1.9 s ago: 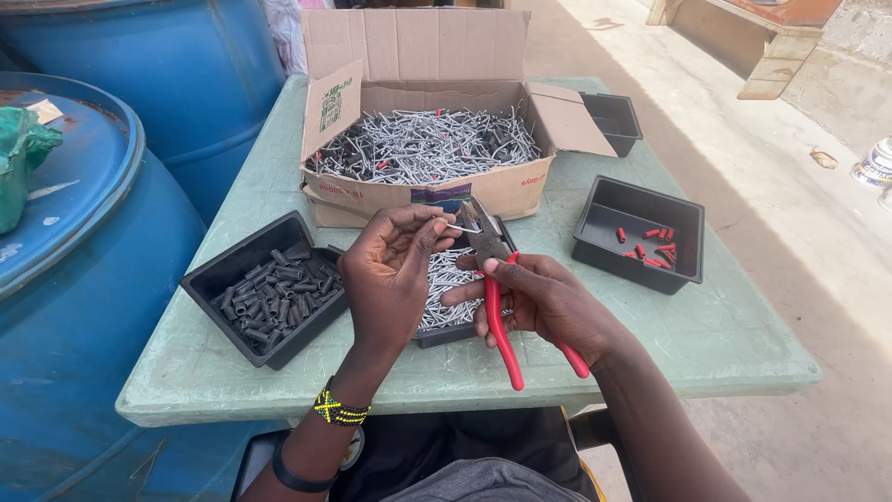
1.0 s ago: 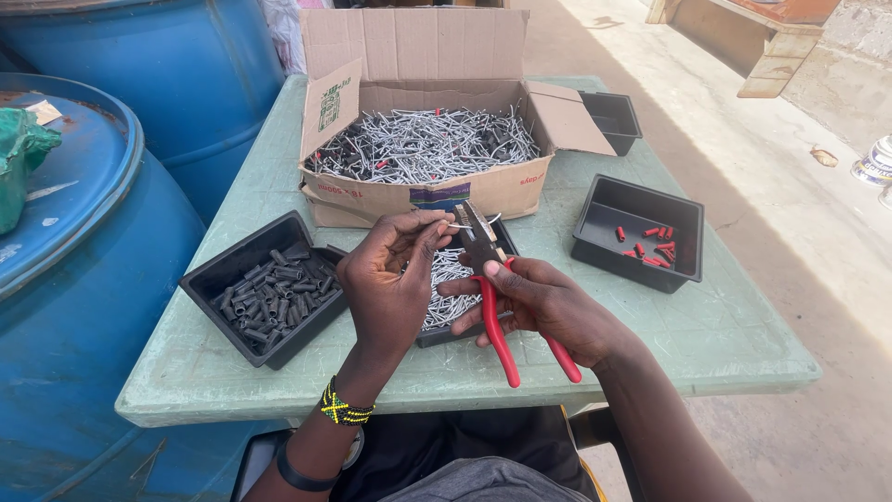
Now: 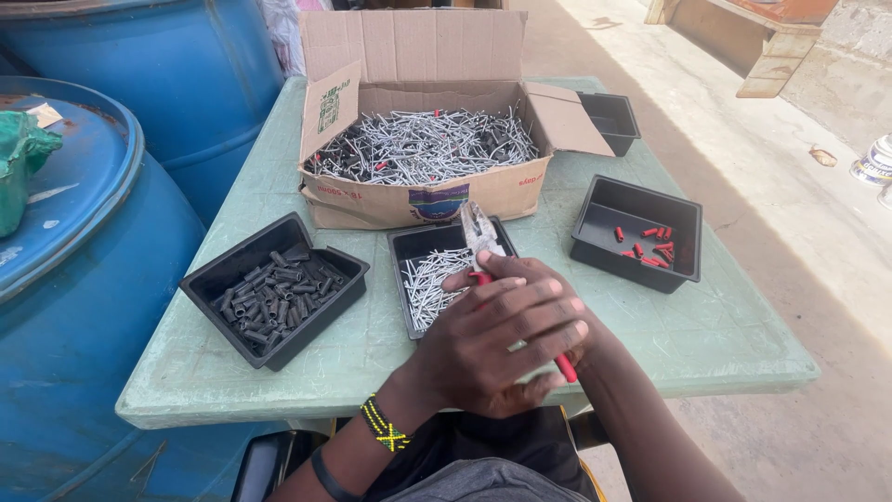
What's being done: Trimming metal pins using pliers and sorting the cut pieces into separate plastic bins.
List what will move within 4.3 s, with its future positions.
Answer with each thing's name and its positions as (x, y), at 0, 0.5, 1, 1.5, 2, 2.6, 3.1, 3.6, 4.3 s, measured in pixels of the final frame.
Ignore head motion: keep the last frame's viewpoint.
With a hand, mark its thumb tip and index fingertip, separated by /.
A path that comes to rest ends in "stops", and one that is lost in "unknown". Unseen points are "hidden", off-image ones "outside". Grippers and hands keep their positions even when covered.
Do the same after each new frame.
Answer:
red-handled pliers: (495, 276) (478, 281) (478, 268) (496, 265) (491, 268) (498, 275) (538, 252) (542, 251) (533, 257)
bent silver metal pin: (475, 230) (459, 245) (469, 237) (464, 224) (460, 210) (450, 213) hidden hidden hidden
left hand: (557, 372)/(586, 329) (564, 399)/(575, 340) (552, 365)/(562, 328) (465, 242)/(488, 198) (441, 218)/(446, 212) (430, 223)/(440, 215) (420, 204)/(433, 200) (442, 165)/(449, 166) (437, 131)/(443, 136)
right hand: (482, 256)/(451, 281) (486, 252)/(466, 273) (477, 258)/(470, 277) (466, 261)/(473, 296) (454, 261)/(440, 282) (478, 274)/(445, 287) (524, 239)/(478, 245) (525, 240)/(482, 245) (518, 245)/(474, 253)

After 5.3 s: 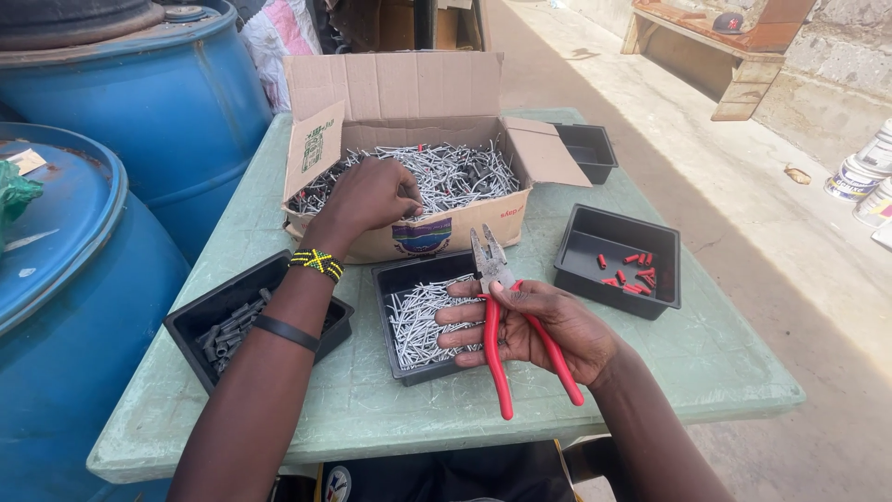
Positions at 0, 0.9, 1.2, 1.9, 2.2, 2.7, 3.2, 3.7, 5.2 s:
red-handled pliers: (503, 298) (498, 298) (496, 299) (493, 298) (492, 296) (491, 297) (492, 300) (475, 305) (468, 305)
bent silver metal pin: hidden (468, 209) (482, 243) (468, 249) (456, 243) (462, 259) (460, 257) (446, 268) (447, 260)
left hand: (416, 202)/(421, 205) (433, 207)/(438, 209) (448, 245)/(449, 248) (436, 266)/(442, 262) (422, 262)/(431, 254) (439, 281)/(453, 269) (481, 299)/(471, 278) (566, 487)/(601, 409) (565, 425)/(525, 418)
right hand: (493, 282)/(446, 291) (491, 285)/(446, 286) (488, 284)/(446, 295) (482, 282)/(448, 287) (483, 285)/(448, 286) (472, 282)/(444, 298) (472, 289)/(457, 321) (459, 302)/(420, 309) (440, 297)/(472, 331)

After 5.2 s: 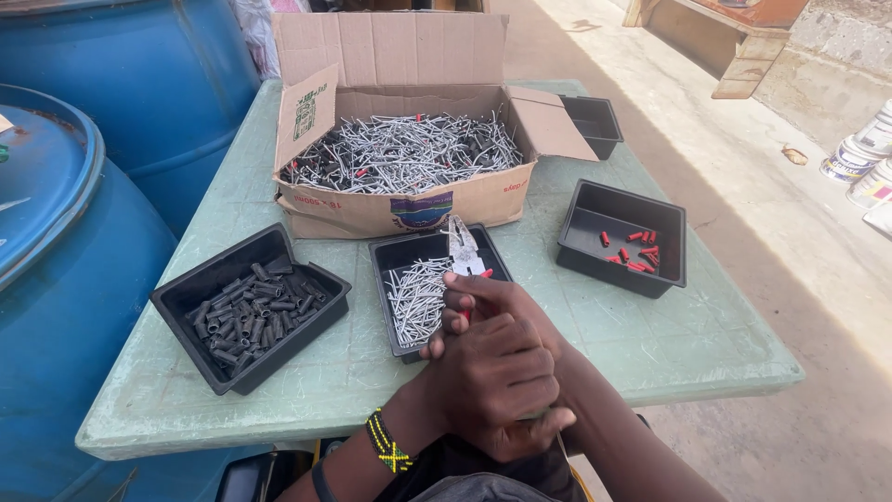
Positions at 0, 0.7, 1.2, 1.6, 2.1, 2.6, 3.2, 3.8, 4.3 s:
red-handled pliers: (471, 283) (470, 281) (472, 282) (480, 285) (499, 277) (487, 284) (487, 281) (501, 265) (501, 270)
left hand: (574, 408)/(531, 399) (436, 243)/(448, 216) (429, 229)/(441, 229) (424, 227)/(440, 238) (421, 238)/(442, 227) (429, 257)/(428, 234) (412, 225)/(423, 216) (394, 162)/(408, 165) (452, 136)/(455, 148)
right hand: (441, 274)/(475, 310) (441, 279)/(416, 294) (450, 267)/(403, 288) (455, 278)/(429, 315) (469, 278)/(457, 300) (461, 278)/(434, 292) (466, 255)/(419, 283) (484, 251)/(428, 258) (479, 245)/(433, 260)

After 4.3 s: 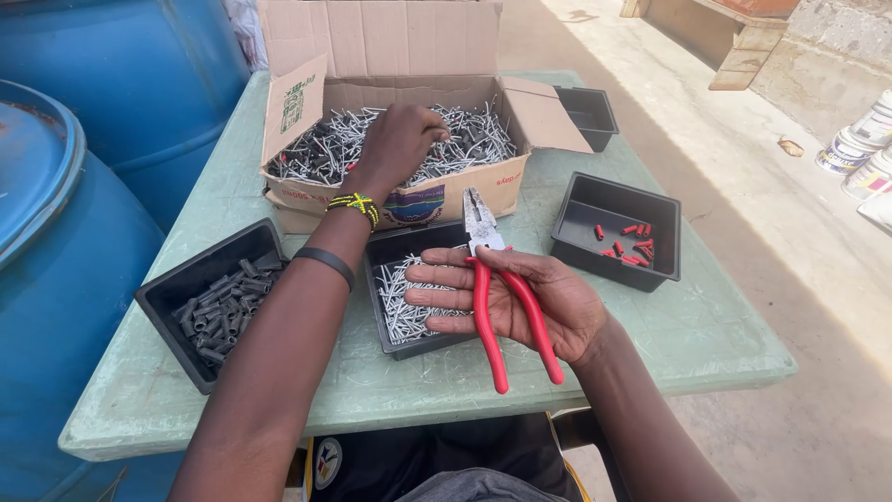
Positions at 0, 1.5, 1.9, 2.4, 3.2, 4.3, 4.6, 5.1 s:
red-handled pliers: (495, 266) (480, 276) (482, 276) (483, 276) (485, 262) (453, 276) stops
bent silver metal pin: hidden (433, 204) (451, 230) (452, 225) (465, 215) (429, 230) (441, 239) (442, 235)
left hand: (445, 128)/(448, 140) (403, 219)/(419, 214) (426, 233)/(444, 225) (425, 233)/(446, 227) (522, 328)/(519, 299) (569, 454)/(549, 376) (572, 426)/(535, 386) (581, 403)/(519, 391)
right hand: (472, 241)/(425, 257) (468, 260)/(424, 267) (459, 253)/(414, 271) (464, 253)/(420, 267) (477, 254)/(453, 267) (439, 284)/(452, 321) (440, 283)/(459, 317) (446, 280)/(462, 316)

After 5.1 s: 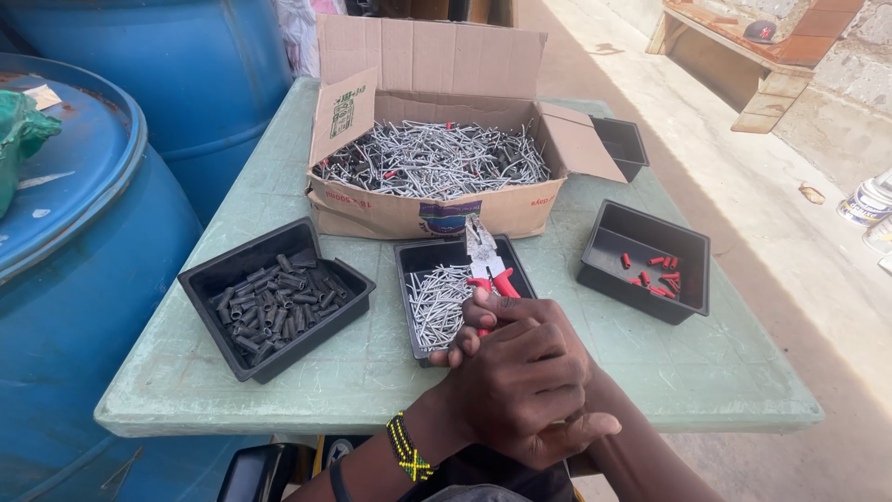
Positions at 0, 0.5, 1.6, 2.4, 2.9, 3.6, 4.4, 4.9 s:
red-handled pliers: (492, 284) (497, 278) (496, 276) (500, 279) (503, 285) (523, 271) (548, 263) (531, 271)
bent silver metal pin: (481, 247) hidden (469, 232) (461, 224) (458, 230) hidden hidden hidden
left hand: (620, 422)/(554, 405) (486, 242)/(503, 215) (453, 226)/(463, 225) (448, 224)/(452, 231) (443, 222)/(446, 240) (423, 219)/(438, 208) (401, 141)/(414, 150) (419, 133)/(417, 138)
right hand: (480, 291)/(494, 328) (477, 304)/(458, 293) (484, 305)/(441, 288) (502, 275)/(442, 282) (496, 290)/(465, 311) (533, 260)/(466, 269) (549, 256)/(495, 256) (532, 263)/(484, 265)

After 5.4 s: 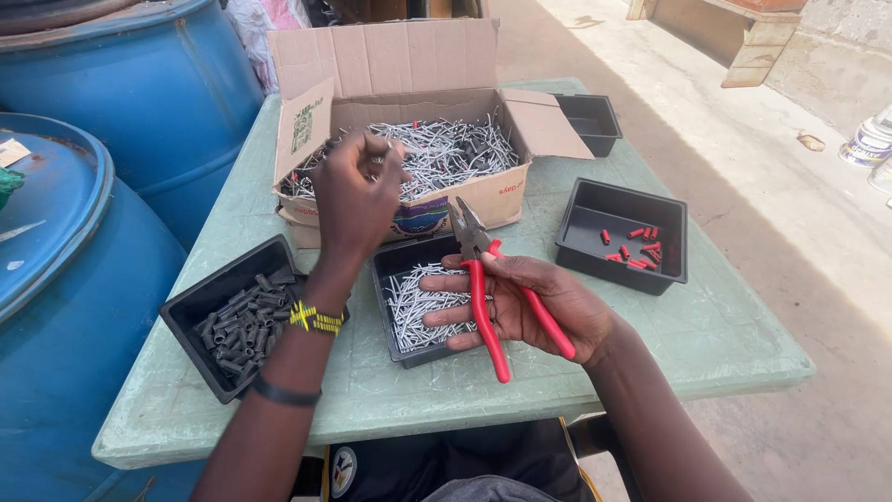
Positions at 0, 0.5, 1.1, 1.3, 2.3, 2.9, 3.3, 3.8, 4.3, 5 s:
red-handled pliers: (485, 266) (474, 274) (474, 276) (471, 272) (470, 272) (454, 242) (449, 242) (449, 243) (442, 245) (454, 235)
bent silver metal pin: hidden (434, 219) (435, 228) (429, 224) (423, 224) (425, 203) (417, 201) (417, 202) (412, 205) (425, 194)
left hand: (398, 148)/(398, 160) (413, 225)/(413, 229) (410, 230)/(411, 232) (406, 226)/(409, 226) (406, 224)/(411, 227) (486, 301)/(492, 270) (534, 352)/(530, 323) (546, 369)/(531, 335) (529, 369)/(514, 339) (529, 330)/(596, 303)
right hand: (483, 254)/(435, 268) (471, 264)/(430, 275) (464, 270)/(433, 274) (466, 267)/(435, 269) (450, 279)/(432, 293) (467, 258)/(451, 263) (432, 250)/(409, 254) (442, 238)/(423, 259) (437, 242)/(423, 257) (455, 223)/(434, 243)

